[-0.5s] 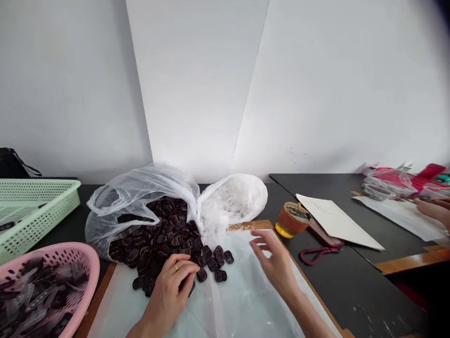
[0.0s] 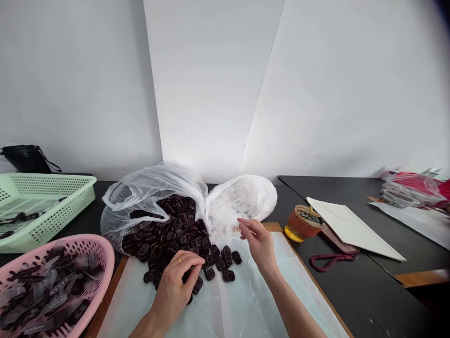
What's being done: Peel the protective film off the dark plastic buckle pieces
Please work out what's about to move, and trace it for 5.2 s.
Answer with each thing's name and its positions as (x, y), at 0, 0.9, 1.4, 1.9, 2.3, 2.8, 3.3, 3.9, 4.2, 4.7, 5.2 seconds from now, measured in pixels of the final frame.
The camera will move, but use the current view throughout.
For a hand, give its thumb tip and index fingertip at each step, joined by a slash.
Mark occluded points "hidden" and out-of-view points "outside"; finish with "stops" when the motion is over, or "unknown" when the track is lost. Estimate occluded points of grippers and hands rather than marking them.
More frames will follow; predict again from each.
dark plastic buckle piece: hidden hidden hidden (191, 285) (198, 283) (187, 273) (194, 254) (195, 255) stops
translucent plastic strip: (236, 228) (206, 250) (201, 251) (213, 257) (210, 252) (208, 243) (205, 251) (203, 253) stops
left hand: (198, 265)/(206, 266) (202, 262)/(203, 256) (205, 262)/(204, 264) (192, 291)/(201, 281) (193, 288)/(208, 281) (196, 272)/(199, 271) (196, 255)/(190, 258) (195, 254)/(191, 256) (196, 253)/(191, 260) (197, 257)/(192, 251) (198, 257)/(192, 253)
right hand: (241, 224)/(236, 222) (213, 243)/(210, 243) (207, 257)/(202, 253) (217, 243)/(219, 248) (213, 246)/(219, 252) (213, 247)/(214, 248) (211, 250)/(212, 256) (209, 254)/(209, 258) (209, 255)/(208, 259) (208, 258)/(205, 261) (208, 259)/(205, 262)

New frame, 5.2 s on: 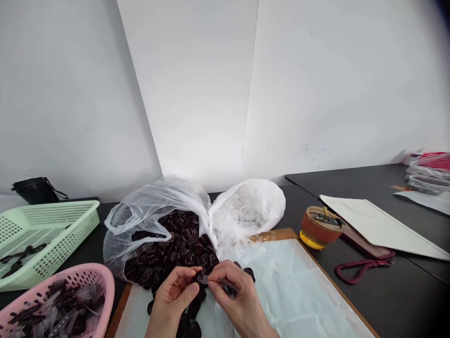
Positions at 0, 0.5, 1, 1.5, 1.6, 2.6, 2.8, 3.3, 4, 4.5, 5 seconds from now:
dark plastic buckle piece: (200, 278) (202, 279) (204, 281) (205, 282) (204, 282) (196, 288) (187, 289) (192, 284) (203, 289) (203, 290) (207, 289)
left hand: (200, 281)/(194, 276) (201, 283)/(196, 279) (204, 286)/(199, 281) (206, 288)/(200, 281) (206, 288)/(200, 281) (201, 298)/(202, 274) (207, 302)/(202, 278) (203, 292)/(202, 275) (202, 286)/(206, 276) (202, 290)/(206, 279) (205, 292)/(206, 277)
right hand: (212, 283)/(210, 287) (211, 282)/(207, 284) (209, 283)/(213, 287) (210, 282)/(214, 288) (209, 283)/(214, 287) (207, 287)/(198, 285) unknown

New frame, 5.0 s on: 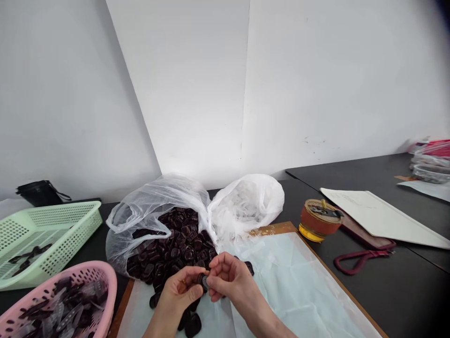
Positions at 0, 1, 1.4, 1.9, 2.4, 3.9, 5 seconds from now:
dark plastic buckle piece: (204, 282) (207, 286) (206, 284) (207, 285) (207, 281) (53, 230) (53, 230)
translucent plastic strip: hidden hidden hidden hidden hidden (218, 277) (209, 282)
left hand: (204, 285)/(204, 271) (209, 292)/(209, 277) (209, 294)/(209, 276) (211, 293)/(211, 277) (208, 287)/(210, 276) (120, 264)/(127, 266) (195, 295)/(196, 291)
right hand: (204, 278)/(210, 269) (207, 284)/(213, 269) (211, 284)/(213, 271) (214, 286)/(211, 274) (211, 281)/(211, 274) (236, 270)/(220, 274) (208, 282)/(218, 277)

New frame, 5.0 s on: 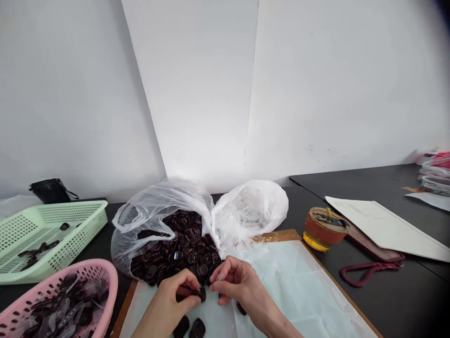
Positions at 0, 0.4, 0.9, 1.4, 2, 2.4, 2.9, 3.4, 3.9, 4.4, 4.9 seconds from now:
dark plastic buckle piece: (200, 294) (199, 281) (209, 298) (208, 314) (209, 292) (205, 282) (205, 284) (207, 286) (207, 286) (207, 289) (202, 291)
translucent plastic strip: (213, 286) (210, 274) (220, 274) (212, 275) (218, 276) (215, 276) (213, 284) (212, 285) hidden hidden hidden
left hand: (198, 299)/(199, 295) (202, 279)/(200, 278) (213, 289)/(216, 291) (223, 298)/(215, 304) (213, 285)/(216, 282) (207, 282)/(207, 272) (207, 281)/(209, 272) (208, 283)/(210, 269) (208, 285)/(211, 271) (209, 286)/(211, 275) (204, 292)/(208, 283)
right hand: (212, 286)/(221, 282) (212, 277)/(211, 282) (222, 264)/(221, 269) (212, 272)/(208, 269) (222, 260)/(218, 270) (216, 275)/(218, 285) (217, 284)/(217, 293) (214, 285)/(212, 294) (215, 284)/(211, 290) (211, 288)/(208, 287) (212, 290)/(200, 292)

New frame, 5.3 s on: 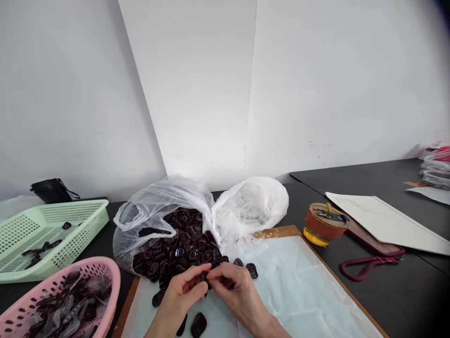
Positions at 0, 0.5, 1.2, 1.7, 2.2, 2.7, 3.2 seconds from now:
right hand: (212, 278)/(207, 283) (212, 272)/(216, 276) (210, 274)/(213, 280) (210, 277)/(218, 269) (211, 281)/(217, 270) (209, 277)/(218, 278) (209, 280)/(215, 280)

